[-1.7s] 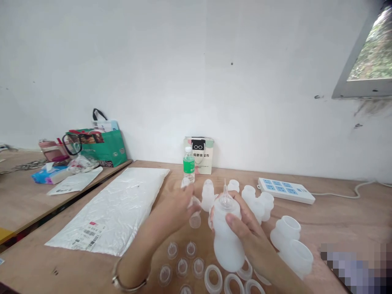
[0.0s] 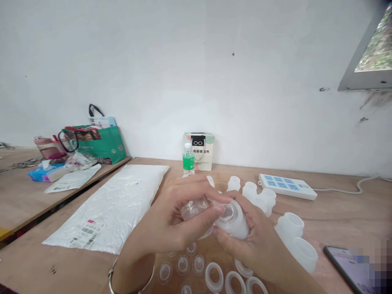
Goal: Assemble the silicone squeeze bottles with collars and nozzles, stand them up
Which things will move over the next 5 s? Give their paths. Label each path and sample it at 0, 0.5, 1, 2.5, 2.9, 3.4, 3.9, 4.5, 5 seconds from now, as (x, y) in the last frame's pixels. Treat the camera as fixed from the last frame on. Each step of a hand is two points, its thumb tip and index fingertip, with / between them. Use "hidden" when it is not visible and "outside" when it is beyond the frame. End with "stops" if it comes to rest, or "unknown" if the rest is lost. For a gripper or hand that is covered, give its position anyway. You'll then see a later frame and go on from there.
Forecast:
white silicone bottle with collar and nozzle: (234, 220) (231, 218) (231, 236) (212, 218) stops
clear dome cap: (196, 215) (218, 202) (216, 199) (215, 201) (215, 201) (215, 201) hidden hidden hidden
clear pointed nozzle: (198, 264) (198, 264) (198, 264) (198, 264) (198, 265) (216, 209) (219, 203) (227, 192) (222, 190)
translucent screw collar: (214, 277) (214, 277) (214, 277) (214, 277) (214, 277) (213, 281) (213, 263) (217, 193) (219, 190)
left hand: (219, 207)/(232, 206) (227, 214)/(231, 186) (231, 221)/(233, 194) (199, 202)/(201, 183) (196, 205)/(198, 186) (205, 275)/(211, 277) (210, 268)/(215, 259) (226, 209)/(217, 186) (216, 197)/(222, 184)
right hand: (213, 225)/(215, 215) (211, 223)/(215, 205) (211, 226)/(217, 195) (232, 199)/(232, 187) (204, 264)/(197, 262) (221, 214)/(222, 218) (218, 206)/(216, 204) (223, 200)/(224, 186) (223, 198)/(228, 185)

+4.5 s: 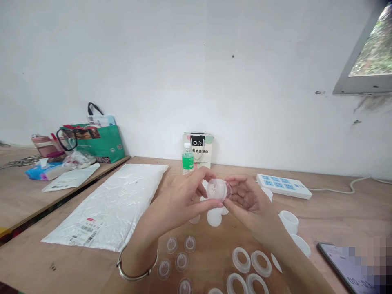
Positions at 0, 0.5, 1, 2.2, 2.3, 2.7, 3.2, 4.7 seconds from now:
clear pointed nozzle: (225, 189) (221, 187) (213, 195) (208, 205) (206, 205) (203, 203) (186, 203) (210, 199)
translucent screw collar: (216, 190) (217, 188) (221, 197) (217, 206) (216, 207) (212, 203) (202, 203) (214, 206)
white silicone bottle body: (252, 206) (252, 206) (252, 206) (252, 206) (252, 206) (252, 206) (251, 209) (221, 239)
left hand: (224, 206)/(216, 184) (215, 194)/(221, 182) (208, 193)/(215, 196) (198, 199)/(205, 206) (197, 199)/(204, 206) (214, 219)/(225, 197) (208, 220)/(214, 192) (229, 246)/(230, 202)
right hand: (222, 197)/(223, 184) (222, 195)/(226, 183) (214, 208)/(217, 179) (216, 219)/(210, 191) (217, 218)/(210, 192) (220, 205)/(217, 183) (256, 203)/(256, 207) (217, 211)/(231, 192)

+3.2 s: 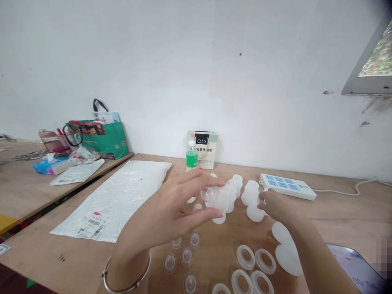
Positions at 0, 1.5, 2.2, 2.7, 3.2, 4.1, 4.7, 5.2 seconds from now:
clear pointed nozzle: (209, 195) (223, 195) (223, 186) (224, 181) (231, 186) (225, 174) (224, 170) (224, 169)
translucent screw collar: (216, 198) (226, 202) (226, 192) (229, 193) (232, 200) (228, 184) stops
white silicone bottle body: (257, 208) (233, 234) (235, 229) (242, 224) (240, 226) (235, 209) (233, 208) (237, 212)
clear dome cap: (198, 209) (198, 209) (198, 209) (198, 209) (198, 209) (198, 209) (198, 209) (197, 192)
left hand: (221, 215)/(227, 188) (241, 241)/(241, 199) (237, 202)/(249, 183) (244, 227)/(229, 158) (226, 208)/(221, 156) (217, 190)/(213, 156) (211, 180)/(210, 179) unknown
right hand: (262, 202)/(262, 206) (229, 207)/(241, 190) (236, 251)/(208, 213) (235, 261)/(207, 203) (233, 259)/(212, 210) (223, 226)/(212, 195) (220, 219)/(218, 203) (228, 201)/(219, 182)

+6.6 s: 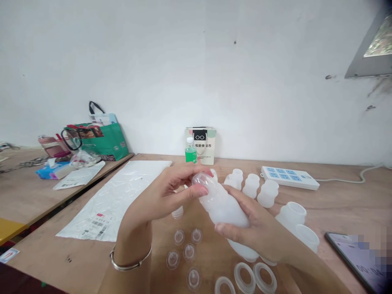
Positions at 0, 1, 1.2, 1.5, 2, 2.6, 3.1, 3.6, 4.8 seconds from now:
translucent screw collar: (209, 193) (200, 194) (199, 194) stops
white silicone bottle body: (230, 220) (197, 207) (196, 205) (196, 201) stops
translucent screw collar: (247, 249) (247, 249) (247, 249) (247, 249) (225, 225) (197, 196) (213, 191) (231, 184) (246, 190)
clear pointed nozzle: (197, 235) (197, 235) (197, 235) (197, 235) (196, 235) (196, 235) (224, 191) (229, 182) (238, 189)
left hand: (206, 186)/(215, 175) (201, 203)/(200, 184) (201, 201)/(198, 185) (234, 233)/(231, 229) unknown
right hand: (212, 223)/(210, 188) (224, 190)/(226, 175) (225, 189)/(226, 178) (239, 178)/(239, 171) (241, 179)/(242, 183) (204, 232)/(199, 241) (225, 193)/(229, 188) (236, 191)/(232, 180) (244, 199)/(240, 177)

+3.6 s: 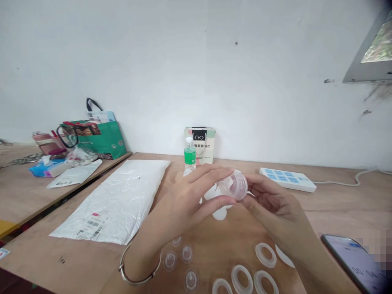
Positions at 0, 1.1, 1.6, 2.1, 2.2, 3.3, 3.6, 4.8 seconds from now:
translucent screw collar: (233, 185) (245, 194) (233, 215) (228, 225) (227, 226) (231, 227) (236, 225) (234, 222)
clear pointed nozzle: (230, 184) (240, 190) (231, 210) (227, 221) (225, 223) (225, 227) (232, 225) (227, 223)
left hand: (230, 202)/(234, 172) (230, 199)/(236, 200) unknown
right hand: (238, 193)/(234, 182) (245, 201)/(241, 178) unknown

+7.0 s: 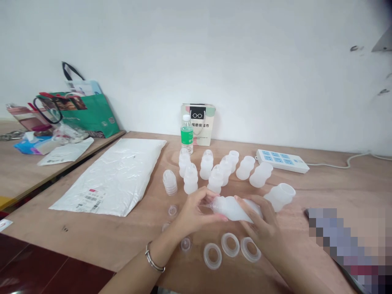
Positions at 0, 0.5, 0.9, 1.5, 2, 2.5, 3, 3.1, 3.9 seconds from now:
translucent screw collar: (219, 205) (223, 211) (225, 208) (228, 208) (227, 209) (228, 211) (224, 217) (223, 217) (225, 212)
clear pointed nozzle: (211, 205) (220, 209) (221, 206) (225, 202) (224, 202) (224, 203) (221, 208) (221, 208) (221, 204)
white silicone bottle body: (239, 209) (240, 222) (240, 216) (237, 237) (235, 233) (238, 241) (237, 247) (237, 246) (238, 241)
left hand: (227, 220)/(221, 199) (227, 235)/(230, 196) (226, 218)/(227, 200) (229, 217)/(227, 201) (225, 207)/(230, 200) (225, 209)/(230, 195) (223, 203)/(228, 210) (222, 202)/(228, 209) (229, 223)/(230, 197)
right hand: (244, 213)/(238, 198) (234, 236)/(226, 211) (234, 223)/(233, 199) (232, 236)/(223, 202) (228, 223)/(224, 202) (234, 227)/(219, 206) (234, 238)/(214, 216) (233, 237)/(214, 215) (234, 233)/(220, 211)

